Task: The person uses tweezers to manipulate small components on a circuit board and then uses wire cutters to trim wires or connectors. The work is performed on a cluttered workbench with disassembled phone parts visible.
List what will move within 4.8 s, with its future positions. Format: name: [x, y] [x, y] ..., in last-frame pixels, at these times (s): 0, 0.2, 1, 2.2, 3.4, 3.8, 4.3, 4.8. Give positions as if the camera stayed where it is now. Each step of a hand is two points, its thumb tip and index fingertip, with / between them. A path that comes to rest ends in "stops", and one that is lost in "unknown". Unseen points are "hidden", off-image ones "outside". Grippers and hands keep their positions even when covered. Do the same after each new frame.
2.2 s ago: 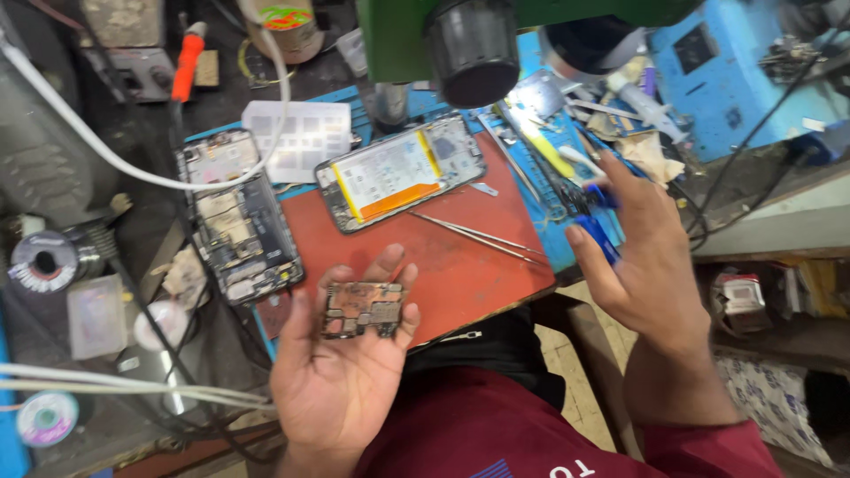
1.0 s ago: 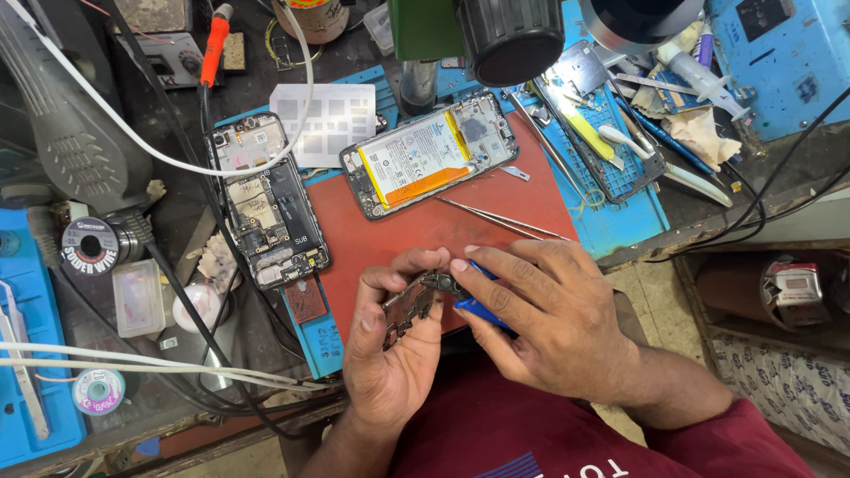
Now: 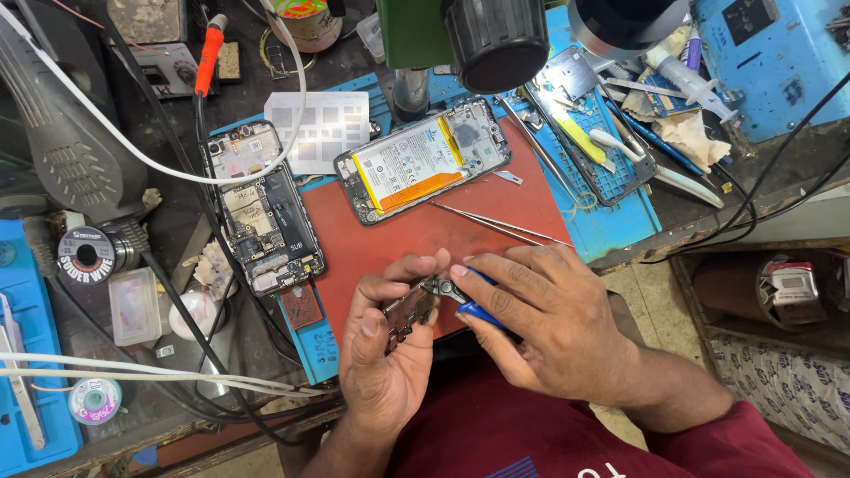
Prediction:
small copper-shielded circuit board: [408, 313] [414, 313] [418, 311] [426, 331] [403, 320] [399, 316] [401, 295] [402, 300]
blue-handled wire cutters: [475, 299] [483, 302] [485, 298] [504, 325] [501, 324] [502, 319] [504, 306] [485, 304]
left hand: [368, 315]/[400, 292] [373, 315]/[406, 292] [378, 310]/[411, 291] [386, 325]/[422, 311] [433, 313]/[439, 285] [429, 310]/[436, 289] [405, 286]/[419, 257] [411, 289]/[419, 256]
right hand: [470, 321]/[456, 270] [474, 323]/[461, 271] [479, 321]/[466, 270] [493, 345]/[479, 295] [488, 342]/[480, 294] [490, 340]/[479, 293] [486, 318]/[475, 261] [463, 324]/[456, 266]

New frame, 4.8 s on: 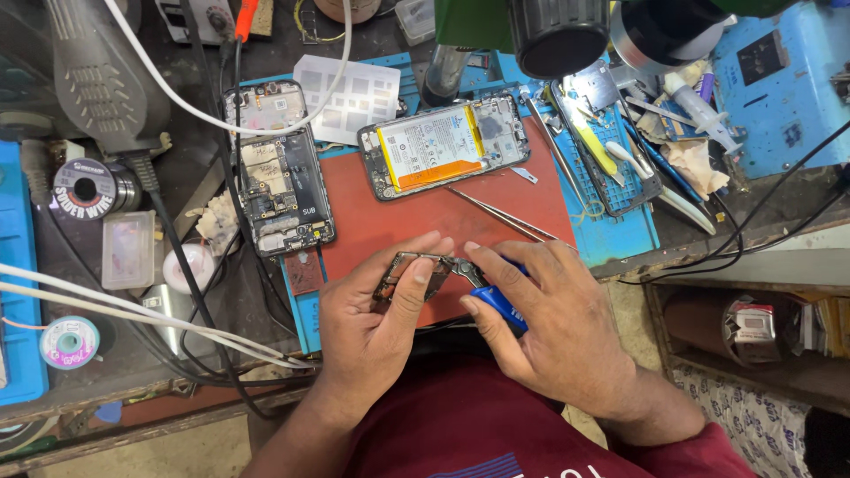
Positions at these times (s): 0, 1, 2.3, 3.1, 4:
left hand: [424, 266]/[434, 236] [435, 279]/[446, 256] [443, 281]/[433, 253] [445, 276]/[434, 237] [450, 283]/[428, 219]
right hand: [469, 308]/[471, 249] [483, 313]/[481, 277] [476, 301]/[478, 266] [480, 307]/[487, 255] [485, 304]/[482, 245]

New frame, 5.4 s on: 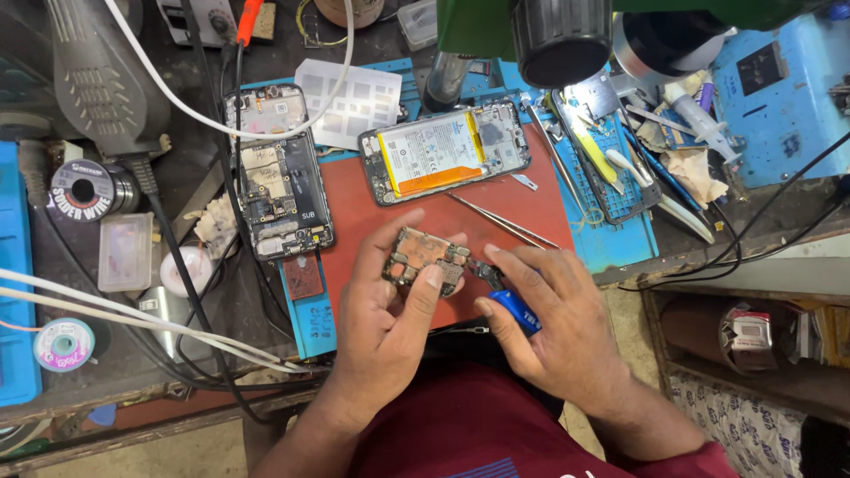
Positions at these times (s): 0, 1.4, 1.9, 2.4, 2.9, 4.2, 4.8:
small copper-shielded circuit board: [426, 260] [446, 300] [450, 292] stops
left hand: [433, 270]/[421, 216] [455, 284]/[453, 261] [457, 297]/[461, 252] [448, 298]/[462, 248] [437, 283]/[454, 242] [446, 287]/[457, 251] [452, 284]/[459, 253]
right hand: [484, 306]/[492, 250] [499, 326]/[465, 296] [504, 329]/[477, 290] [505, 327]/[493, 281] [501, 325]/[491, 270] [486, 324]/[506, 269] [519, 302]/[505, 254]

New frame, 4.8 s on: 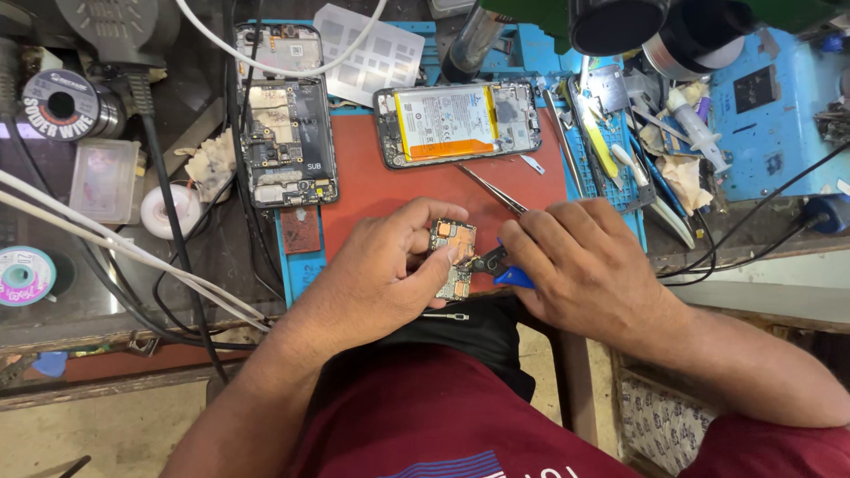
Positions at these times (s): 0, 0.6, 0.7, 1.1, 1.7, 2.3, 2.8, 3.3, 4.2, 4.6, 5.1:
small copper-shielded circuit board: [453, 258] [451, 261] [451, 261] [449, 253] [436, 241] [421, 226] [416, 220] [417, 233] [448, 235] [448, 225] [449, 222]
blue-handled wire cutters: [511, 268] [510, 269] [510, 268] [511, 263] [634, 167] [630, 158] stops
long metal tweezers: [506, 199] [506, 199] [506, 199] [506, 199] [506, 199] [506, 199] [506, 199] [506, 199] [535, 217] [588, 262] [511, 272]
left hand: [460, 251]/[466, 223] [461, 253]/[466, 224] [460, 253]/[466, 223] [455, 249]/[463, 215] [443, 249]/[441, 202] [434, 246]/[413, 191] [419, 226]/[420, 171] [422, 240]/[404, 196] [455, 268]/[433, 202] [446, 266]/[424, 184] [452, 262]/[426, 217]
right hand: [517, 281]/[512, 229] [514, 282]/[511, 241] [514, 281]/[511, 242] [517, 270]/[513, 233] [602, 165]/[646, 136] [471, 242]/[464, 218] [461, 236]/[451, 217] [468, 250]/[459, 224] [545, 236]/[551, 218] [540, 250]/[557, 241] [472, 263]/[485, 243]

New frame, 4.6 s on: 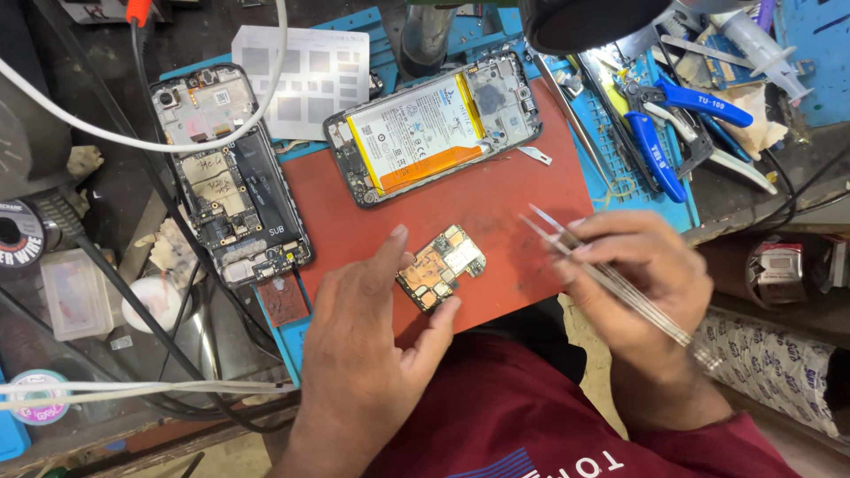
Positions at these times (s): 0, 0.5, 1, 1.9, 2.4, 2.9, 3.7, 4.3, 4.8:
long metal tweezers: [618, 284] [522, 313] [521, 313] [522, 316] [522, 316] [519, 319] [535, 326] [538, 318] [549, 333]
left hand: [448, 309]/[398, 232] [455, 302]/[410, 269] [457, 304]/[411, 269] [455, 303]/[407, 271] [456, 303]/[407, 273] [455, 304]/[409, 274] [454, 301]/[409, 269] [454, 304]/[408, 278] [447, 310]/[403, 285]
right hand: [558, 266]/[577, 254] [479, 296]/[488, 278] [476, 294]/[487, 278] [482, 296]/[490, 284] [483, 295]/[488, 285] [479, 292]/[486, 283] [485, 292]/[497, 281] [489, 285]/[504, 282] [505, 313]/[516, 303]

